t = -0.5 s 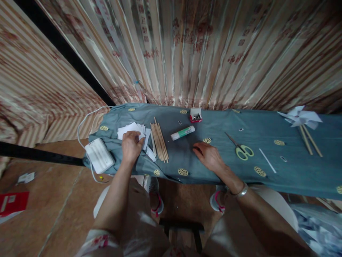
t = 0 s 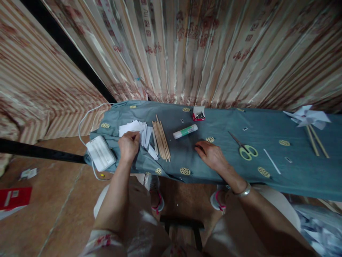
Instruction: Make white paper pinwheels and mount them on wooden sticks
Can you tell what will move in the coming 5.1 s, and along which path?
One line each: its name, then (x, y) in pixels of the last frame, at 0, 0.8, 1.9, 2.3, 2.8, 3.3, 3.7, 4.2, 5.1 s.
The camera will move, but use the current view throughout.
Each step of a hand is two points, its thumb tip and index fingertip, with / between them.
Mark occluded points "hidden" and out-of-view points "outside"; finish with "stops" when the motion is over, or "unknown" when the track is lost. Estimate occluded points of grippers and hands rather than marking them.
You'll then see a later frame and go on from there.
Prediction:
white paper square: (130, 129) (130, 129) (214, 161) (212, 158) (210, 157) (208, 156) (208, 155) (207, 156) (203, 154)
left hand: (138, 135)/(140, 133) (136, 133)/(137, 135) (215, 177)/(216, 176) (211, 168)/(212, 166) (211, 176)/(218, 170) (206, 165)/(206, 163) (206, 164)/(205, 166) (204, 165)/(205, 155) (209, 185)/(211, 166)
right hand: (197, 147)/(195, 147) (197, 148)/(195, 147) (231, 160)/(224, 157) (221, 166)/(218, 169) (219, 159)/(217, 162) (217, 161)/(216, 164) (217, 164)/(215, 160) (213, 159)/(213, 161) (210, 153)/(209, 155)

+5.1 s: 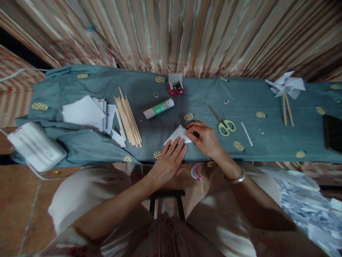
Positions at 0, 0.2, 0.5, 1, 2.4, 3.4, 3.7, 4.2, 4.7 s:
left hand: (185, 167)/(187, 148) (184, 166)/(187, 148) (185, 166)/(187, 148) (185, 166)/(187, 147) (186, 167)/(181, 169) (183, 143)/(181, 145) (183, 142)/(179, 145) (186, 144)/(183, 138) (184, 136)/(182, 138)
right hand: (187, 133)/(186, 136) (187, 133)/(186, 136) (187, 133)/(186, 135) (186, 133)/(186, 135) (190, 139)/(189, 141) (189, 144)/(188, 145) (191, 143)/(189, 147) (187, 140)/(186, 143) (186, 138)/(185, 141)

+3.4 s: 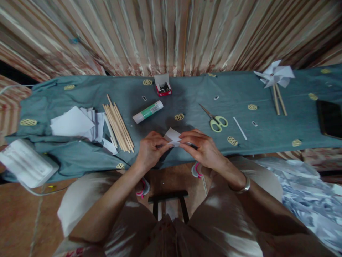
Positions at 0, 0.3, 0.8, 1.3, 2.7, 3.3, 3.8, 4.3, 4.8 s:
white paper square: (173, 137) (173, 137) (171, 141) (171, 141) (169, 149) (168, 148) (170, 128) (171, 141) (172, 142)
left hand: (174, 145)/(172, 147) (174, 144)/(171, 147) (177, 146)/(174, 139) (174, 138)/(173, 140) (172, 140)/(171, 141) (160, 136)/(161, 138) (165, 140)/(166, 138) (165, 152)/(166, 146) (167, 158)/(171, 145)
right hand: (180, 146)/(179, 146) (183, 144)/(180, 148) (177, 142)/(176, 144) (176, 140)/(175, 143) (174, 143)/(174, 147) (176, 143)/(175, 147) (183, 141)/(177, 141) (179, 142)/(175, 143) (174, 137)/(173, 140)

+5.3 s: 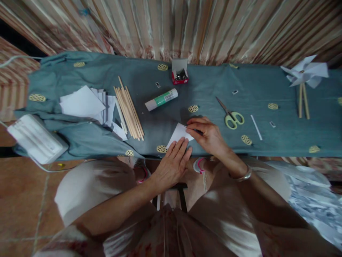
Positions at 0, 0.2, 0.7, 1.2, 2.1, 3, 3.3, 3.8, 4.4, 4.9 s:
left hand: (184, 165)/(191, 150) (181, 155)/(187, 139) (173, 145)/(174, 141) (169, 142)/(171, 136) (182, 158)/(187, 143) (181, 158)/(187, 142) (180, 156)/(186, 141) (177, 155)/(184, 141) (164, 162)/(168, 145) (168, 161)/(170, 143)
right hand: (187, 130)/(185, 132) (189, 129)/(186, 131) (192, 137)/(189, 137) (187, 128)/(186, 130) (188, 127)/(187, 130) (186, 129)/(186, 127) (185, 135)/(188, 122) (195, 132)/(198, 120) (200, 136)/(192, 125) (183, 133)/(183, 119)

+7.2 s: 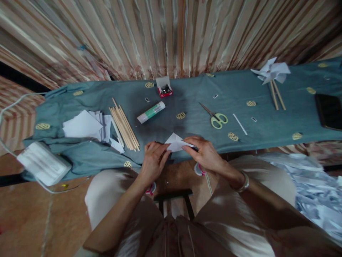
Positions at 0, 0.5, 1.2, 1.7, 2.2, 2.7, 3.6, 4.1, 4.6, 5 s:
left hand: (170, 152)/(171, 146) (171, 151)/(172, 150) (171, 157)/(174, 155) (170, 149)/(171, 143) (169, 147)/(171, 144) (180, 164)/(185, 151) (179, 162)/(181, 146) stops
right hand: (183, 146)/(181, 146) (187, 147)/(186, 153) (184, 155)/(179, 155) (187, 144)/(185, 142) (184, 142)/(184, 139) stops

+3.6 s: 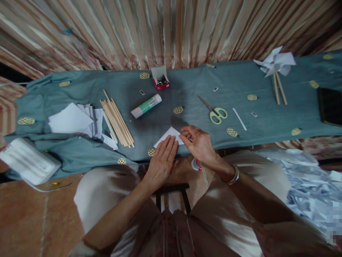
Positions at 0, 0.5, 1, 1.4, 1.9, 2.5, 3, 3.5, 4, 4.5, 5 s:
white paper square: (170, 136) (171, 136) (170, 135) (171, 135) (171, 135) (172, 135) (173, 137) (172, 137) (148, 134) (161, 122) (163, 116)
left hand: (175, 158)/(178, 142) (175, 158)/(178, 143) (175, 158)/(178, 142) (175, 159)/(178, 143) (173, 158)/(178, 142) (172, 158)/(178, 143) (155, 162)/(158, 147) (155, 163)/(157, 147) (136, 145)/(149, 140) (155, 128)/(158, 119) (160, 113)/(159, 113)
right hand: (180, 135)/(180, 132) (181, 137)/(181, 134) (182, 136)/(181, 134) (182, 135)/(181, 134) (183, 135)/(181, 134) (181, 139)/(183, 125) (196, 143)/(195, 128) (186, 142)/(184, 139) (171, 141)/(165, 139) (183, 127)/(174, 125) (211, 115)/(208, 110)

